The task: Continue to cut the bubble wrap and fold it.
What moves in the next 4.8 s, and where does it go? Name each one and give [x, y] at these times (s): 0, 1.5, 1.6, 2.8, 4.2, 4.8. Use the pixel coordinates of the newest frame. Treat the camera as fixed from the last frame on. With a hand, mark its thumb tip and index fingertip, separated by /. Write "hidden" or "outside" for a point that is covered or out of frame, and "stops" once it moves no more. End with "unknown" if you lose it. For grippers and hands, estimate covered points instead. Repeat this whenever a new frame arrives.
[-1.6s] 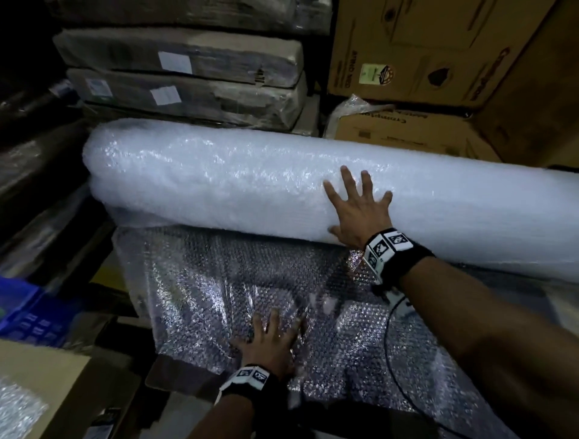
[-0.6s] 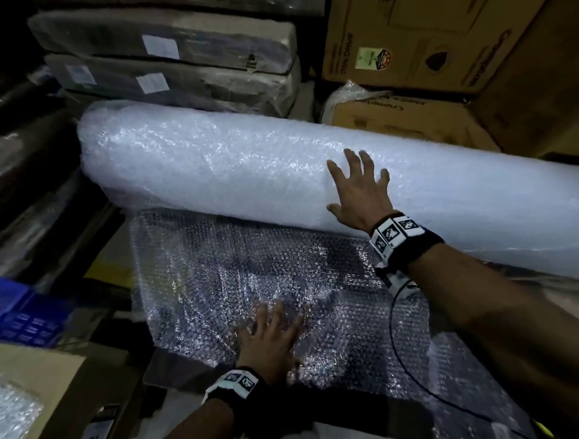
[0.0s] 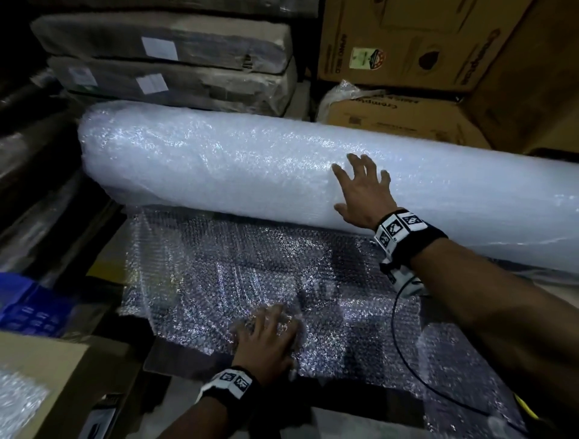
large bubble wrap roll: [366, 183] [399, 195] [399, 193] [442, 195] [434, 187] [436, 189]
left hand: [295, 362]/[296, 316] [345, 275]/[346, 235] [352, 245]/[350, 205] [428, 237]/[432, 199] [431, 223]/[429, 190] [427, 223]/[432, 189]
right hand: [338, 206]/[338, 166] [375, 409]/[384, 378] [365, 390]/[373, 363] [484, 308]/[488, 298] [536, 332]/[534, 314] [542, 343]/[545, 326]

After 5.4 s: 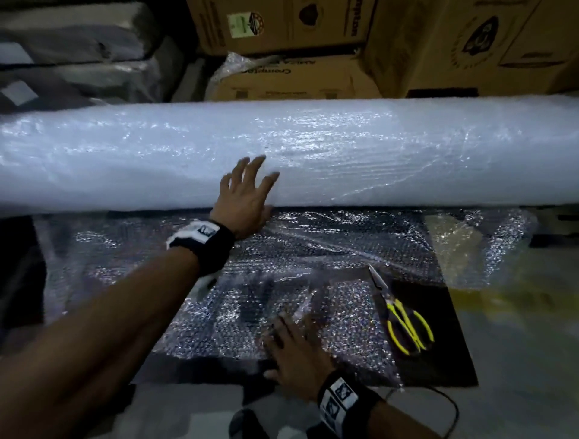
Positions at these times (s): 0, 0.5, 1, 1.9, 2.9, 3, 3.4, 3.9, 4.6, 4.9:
large bubble wrap roll: [312, 154] [273, 156] stops
small bubble wrap piece: [355, 330] [355, 330] [348, 341] [331, 337] [346, 364] [340, 371] [296, 373] [249, 360] [265, 325] [264, 323]
left hand: [268, 211]/[273, 175] [197, 355]/[191, 320] [200, 374]/[195, 343] [278, 410]/[272, 369] [222, 419]/[220, 379] [226, 413]/[219, 379] [228, 367]/[234, 358] [210, 342]/[205, 346] [229, 303]/[233, 289] [223, 308]/[232, 288]
right hand: [269, 378]/[277, 344] [255, 392]/[264, 355] [306, 366]/[315, 342] [350, 310]/[365, 304] [376, 354]/[372, 353] [360, 360]/[357, 357] [313, 341]/[315, 336] [294, 377]/[297, 357] [309, 323]/[302, 310] [306, 319]/[302, 305]

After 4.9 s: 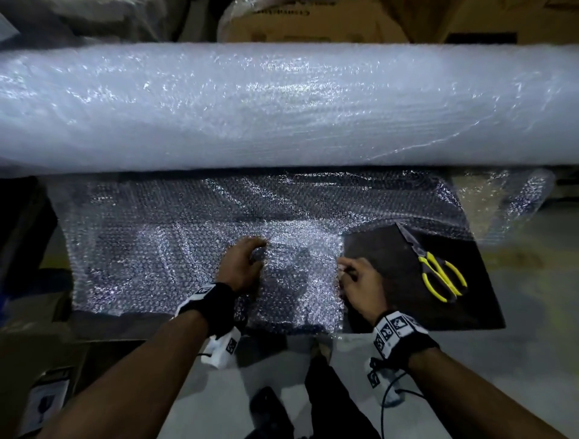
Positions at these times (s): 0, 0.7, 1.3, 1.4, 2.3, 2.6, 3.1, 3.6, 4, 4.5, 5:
yellow-handled scissors: [430, 261] [430, 261] [430, 261] [430, 261] [430, 261] [430, 261] [430, 261] [430, 261] [430, 261] [420, 255] [407, 258]
left hand: [259, 265]/[265, 245] [257, 264]/[261, 243] [242, 291]/[232, 269] [242, 308]/[230, 276] [263, 278]/[270, 249] [262, 280]/[267, 242] [261, 280]/[263, 244] [255, 336]/[252, 313] [263, 361]/[263, 324] [342, 340]/[334, 305] [370, 322]/[348, 300]
right hand: [343, 273]/[337, 260] [339, 271]/[334, 256] [336, 281]/[334, 267] [319, 295]/[318, 283] [298, 303]/[299, 291] [311, 276]/[318, 244] [316, 278]/[319, 245] [317, 316]/[315, 294] [352, 305]/[356, 302] [446, 289]/[449, 277] [441, 284]/[449, 279]

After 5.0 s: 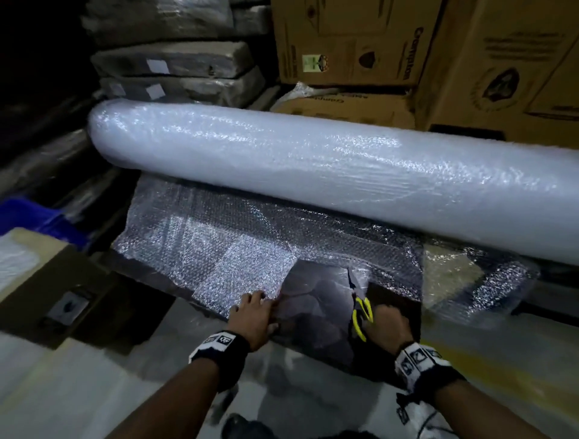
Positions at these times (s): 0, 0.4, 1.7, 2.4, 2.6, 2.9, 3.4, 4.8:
yellow-handled scissors: [359, 303] [345, 307] [335, 265] [323, 261] [321, 265] [318, 263] [313, 259] [303, 253]
left hand: [278, 323]/[271, 301] [289, 299]/[283, 283] [296, 258]/[287, 259] [295, 269]/[289, 266] [296, 271]/[290, 268] [301, 272]/[294, 271] [290, 261]/[285, 260] [279, 272]/[269, 255]
right hand: [360, 320]/[374, 323] [355, 324]/[354, 331] [337, 261]/[346, 283] [322, 258]/[334, 277] [322, 269]/[334, 279] [316, 265]/[332, 278] [308, 257]/[325, 280] [296, 257]/[318, 266]

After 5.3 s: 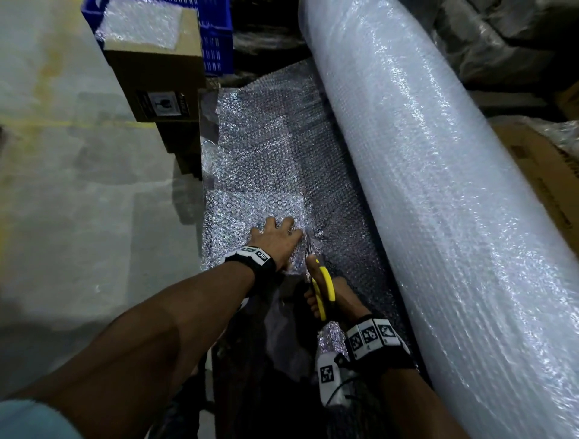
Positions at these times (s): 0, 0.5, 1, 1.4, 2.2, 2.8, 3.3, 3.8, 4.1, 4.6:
yellow-handled scissors: [318, 268] [316, 255] [315, 246] [317, 242] [316, 230] [313, 218] [312, 215] [318, 223] [334, 243] [318, 266]
left hand: [279, 263]/[295, 234] [280, 264]/[296, 237] [280, 260]/[294, 229] [282, 261]/[296, 227] [280, 255]/[299, 222] [283, 251]/[299, 214] [286, 260]/[298, 220] [288, 246]/[297, 224] [283, 246]/[293, 227] [282, 258]/[289, 233]
right hand: [307, 255]/[310, 293] [302, 247]/[312, 279] [302, 236]/[315, 269] [303, 230]/[309, 263] [303, 217]/[309, 249] [298, 208]/[310, 233] [300, 206]/[312, 231] [310, 206]/[318, 235] [304, 249]/[314, 259] [292, 295]/[289, 305]

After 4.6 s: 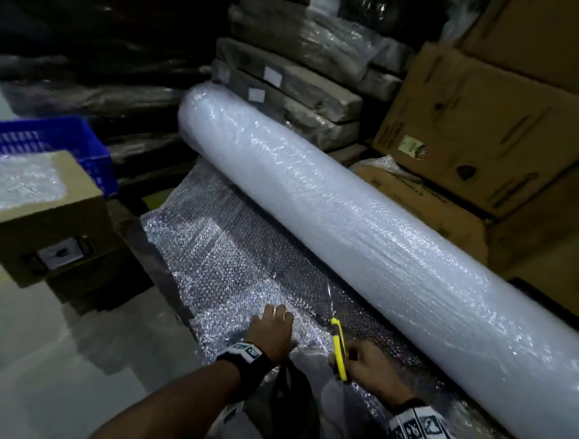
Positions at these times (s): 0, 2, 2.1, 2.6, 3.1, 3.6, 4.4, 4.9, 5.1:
yellow-handled scissors: [336, 328] hidden [132, 334] [143, 328] [148, 331] [150, 331] [161, 320] [164, 316] [166, 315]
left hand: [296, 340]/[286, 315] [185, 304]/[206, 295] [188, 302]/[205, 295] [183, 299]/[190, 291] [186, 297]/[196, 296] [179, 298]/[187, 298] [162, 311]/[183, 304] [167, 306]/[186, 303] [173, 303]/[196, 297]

